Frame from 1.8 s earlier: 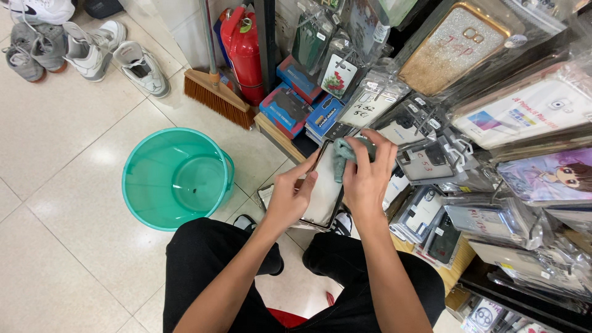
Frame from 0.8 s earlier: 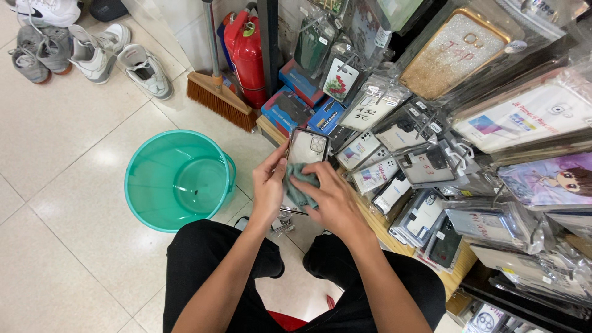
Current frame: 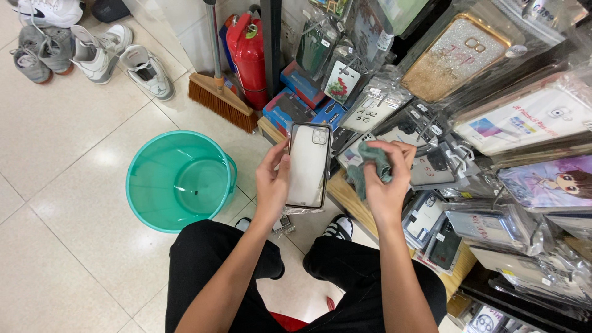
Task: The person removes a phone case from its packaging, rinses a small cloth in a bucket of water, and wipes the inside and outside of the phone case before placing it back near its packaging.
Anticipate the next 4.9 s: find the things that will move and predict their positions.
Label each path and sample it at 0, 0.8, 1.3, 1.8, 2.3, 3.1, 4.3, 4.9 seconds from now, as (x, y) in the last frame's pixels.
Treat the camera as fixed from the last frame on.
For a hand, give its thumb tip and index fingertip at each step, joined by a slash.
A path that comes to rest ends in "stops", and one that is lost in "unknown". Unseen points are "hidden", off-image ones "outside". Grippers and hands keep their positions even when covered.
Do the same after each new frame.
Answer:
clear gold-rimmed phone case with white insert: (308, 166) (339, 163) (332, 169) (336, 177) (331, 172) (321, 165) (325, 167) (331, 178)
small grey-green cloth: (370, 166) (368, 189) (348, 179) (375, 157) (318, 171) (322, 161) (336, 187) (342, 198)
clear plastic packaging bag: (305, 169) (301, 160) (324, 149) (330, 175) (323, 166) (311, 156) (320, 150) (325, 161)
left hand: (285, 155)/(287, 138) (288, 158)/(289, 134) (326, 175)/(330, 160) (320, 175)/(323, 164) (314, 170)/(319, 162) (306, 163)/(313, 154) (316, 168)/(325, 160) (318, 169)/(322, 142)
right hand: (369, 163)/(369, 144) (359, 157)/(357, 159) (331, 167)/(336, 169) (366, 158)/(388, 132) (316, 180)/(306, 159) (317, 169)/(316, 143) (317, 166)/(337, 136) (326, 167)/(338, 145)

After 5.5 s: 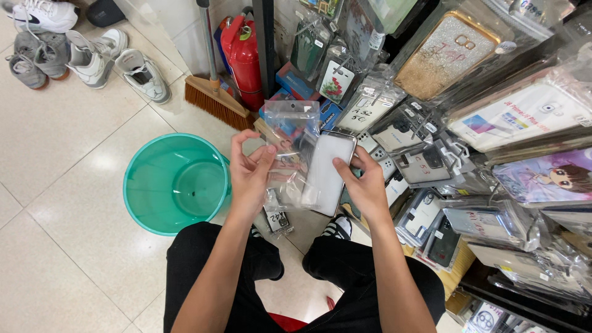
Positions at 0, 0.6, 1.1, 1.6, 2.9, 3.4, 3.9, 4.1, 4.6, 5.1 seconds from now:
clear gold-rimmed phone case with white insert: (329, 174) (342, 216) (332, 227) (332, 221) (337, 219) (335, 217) (341, 207) (341, 204) stops
small grey-green cloth: (352, 192) (371, 205) (357, 204) (356, 200) (360, 195) (355, 194) (361, 188) (361, 187) (363, 185) (358, 187)
clear plastic packaging bag: (291, 154) (277, 126) (283, 119) (281, 123) (299, 132) (306, 142) (302, 122) (300, 123) (299, 124) (300, 116)
left hand: (271, 148)/(260, 136) (277, 155)/(248, 117) (311, 180)/(254, 114) (309, 182)/(248, 117) (308, 180)/(308, 175) (296, 167)/(305, 170) (303, 170)/(306, 172) (300, 170)/(305, 176) (299, 173)/(312, 177) (303, 173)/(314, 169)
right hand: (333, 160)/(337, 145) (343, 201)/(334, 183) (330, 215)/(321, 165) (333, 208)/(326, 180) (338, 204)/(331, 178) (335, 202)/(328, 179) (339, 193)/(341, 160) (336, 193)/(339, 163) (336, 190)/(348, 163) (332, 194)/(341, 160)

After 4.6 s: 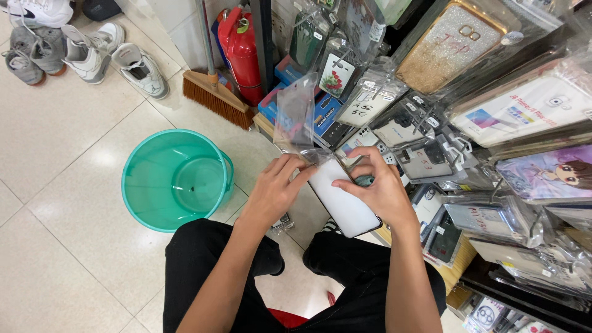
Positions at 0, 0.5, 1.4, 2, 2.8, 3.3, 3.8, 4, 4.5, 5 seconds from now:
clear gold-rimmed phone case with white insert: (342, 196) (338, 198) (338, 193) (342, 203) (343, 217) (352, 210) (349, 210) (350, 207) (348, 205) (349, 197)
small grey-green cloth: (364, 180) (358, 183) (362, 178) (367, 183) (364, 189) hidden hidden hidden (373, 177) (376, 175)
clear plastic packaging bag: (298, 118) (299, 110) (301, 127) (305, 142) (302, 129) (305, 124) (305, 128) (302, 127) (305, 129) (303, 125)
left hand: (299, 169)/(311, 173) (302, 168)/(314, 165) (295, 166)/(304, 163) (290, 165)/(299, 173) (299, 164)/(304, 179) (299, 165)/(307, 180) (299, 165)/(301, 182) (301, 165)/(303, 181) (299, 164)/(312, 166) (303, 166)/(311, 168)
right hand: (336, 186)/(348, 158) (332, 190)/(341, 156) (334, 180)/(341, 155) (339, 185)/(342, 166) (337, 195)/(336, 181) (344, 183)/(339, 173) (342, 185)/(337, 174) (344, 180)/(340, 168) (342, 183)/(341, 168) (346, 177)/(348, 163)

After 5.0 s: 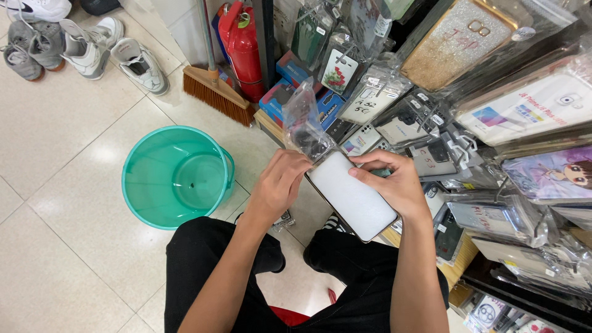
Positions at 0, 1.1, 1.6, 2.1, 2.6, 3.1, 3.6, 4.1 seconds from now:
clear gold-rimmed phone case with white insert: (352, 195) (404, 156) (390, 125) (365, 123) (361, 124) (350, 134) (352, 134) (361, 140)
small grey-green cloth: (379, 173) (378, 185) (371, 178) (358, 184) (356, 185) (360, 191) (362, 191) (365, 195)
clear plastic packaging bag: (306, 122) (322, 171) (312, 177) (317, 213) (321, 224) (324, 224) (311, 220) (299, 213)
left hand: (306, 164)/(314, 166) (305, 166)/(309, 156) (310, 176)/(309, 176) (317, 192)/(315, 196) (315, 178)/(310, 184) (314, 182)/(315, 179) (315, 176)/(308, 170) (311, 166)/(306, 164)
right hand: (349, 175)/(351, 161) (396, 156)/(391, 150) (380, 141)/(382, 136) (369, 141)/(368, 134) (362, 143)/(359, 135) (356, 151)/(353, 139) (352, 153)/(351, 139) (357, 163)/(359, 153)

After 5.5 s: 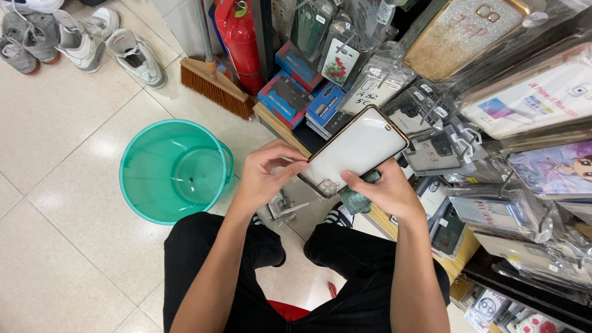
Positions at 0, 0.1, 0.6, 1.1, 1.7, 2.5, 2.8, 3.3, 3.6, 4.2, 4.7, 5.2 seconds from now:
clear gold-rimmed phone case with white insert: (353, 151) (355, 148) (348, 150) (342, 137) (338, 146) (335, 155) (332, 153) (325, 161) (319, 167) (301, 187) (292, 208) (307, 169)
small grey-green cloth: (357, 196) (355, 194) (353, 197) (343, 187) (356, 194) (345, 205) (349, 194) (347, 196) (349, 197) (346, 204) (334, 214) (333, 194)
clear plastic packaging bag: (289, 199) (287, 199) (273, 185) (273, 180) (290, 204) (278, 210) (286, 213) (277, 215) (281, 225) (279, 223) (289, 213) (304, 174)
left hand: (307, 162)/(308, 155) (306, 159)/(307, 154) (302, 157)/(304, 158) (295, 151)/(299, 153) (321, 182)/(319, 164) (322, 178)/(318, 178) (324, 178)/(318, 181) (326, 177)/(318, 177) (326, 179)/(318, 180) (324, 176)/(317, 177) (316, 169)/(312, 172) (302, 153)/(300, 137)
right hand: (346, 181)/(343, 166) (345, 175)/(343, 161) (334, 179)/(335, 162) (335, 163)/(348, 140) (341, 161)/(349, 132) (329, 180)/(330, 160) (352, 155)/(355, 131) (337, 164)/(357, 115) (342, 157)/(347, 127) (333, 159)/(317, 148) (320, 160)/(311, 170) (324, 173)/(318, 166)

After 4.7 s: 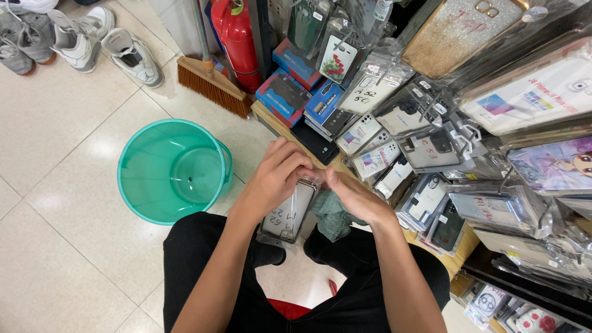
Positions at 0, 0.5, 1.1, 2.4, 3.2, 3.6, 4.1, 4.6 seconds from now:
clear gold-rimmed phone case with white insert: (290, 207) (306, 168) (313, 162) (304, 134) (302, 116) (304, 116) (309, 119) (316, 121)
small grey-green cloth: (333, 213) (332, 193) (337, 204) (331, 190) (328, 180) (328, 182) (331, 188) (342, 188)
clear plastic packaging bag: (288, 212) (302, 172) (311, 162) (303, 130) (299, 108) (299, 105) (306, 110) (314, 113)
left hand: (314, 168)/(311, 170) (300, 152)/(297, 135) (307, 161)/(305, 163) (306, 165)/(304, 166) (313, 156)/(280, 131) (309, 155)/(286, 131) (318, 161)/(309, 148) (309, 157)/(315, 148)
right hand: (319, 159)/(310, 168) (322, 172)/(317, 164) (335, 151)/(317, 152) (325, 154)/(321, 154) (337, 150)/(340, 149) (338, 149)/(355, 152) (321, 156)/(330, 148) (326, 158)/(332, 152)

